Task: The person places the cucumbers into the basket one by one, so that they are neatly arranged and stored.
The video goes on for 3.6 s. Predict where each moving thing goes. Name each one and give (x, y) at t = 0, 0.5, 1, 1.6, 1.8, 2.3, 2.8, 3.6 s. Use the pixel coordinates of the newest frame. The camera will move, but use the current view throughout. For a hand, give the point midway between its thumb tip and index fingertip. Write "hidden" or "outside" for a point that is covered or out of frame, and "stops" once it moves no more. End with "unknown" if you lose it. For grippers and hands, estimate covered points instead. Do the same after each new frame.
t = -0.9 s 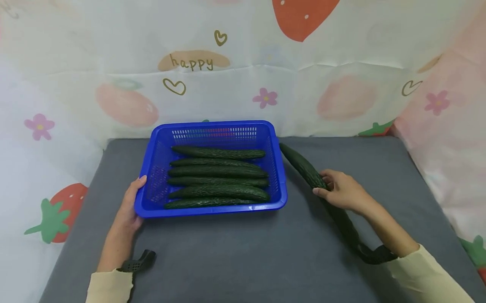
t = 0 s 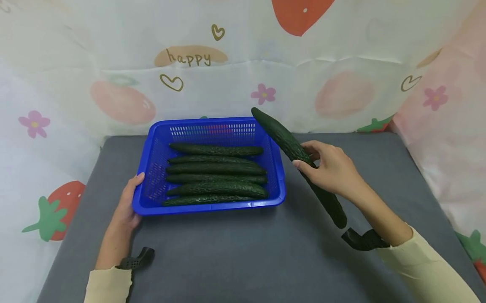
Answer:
long dark green cucumber: (305, 163) (265, 143) (237, 142) (223, 161) stops
right hand: (290, 154) (251, 140) (223, 139) (215, 136) (224, 135) (232, 136) (246, 143) (281, 153)

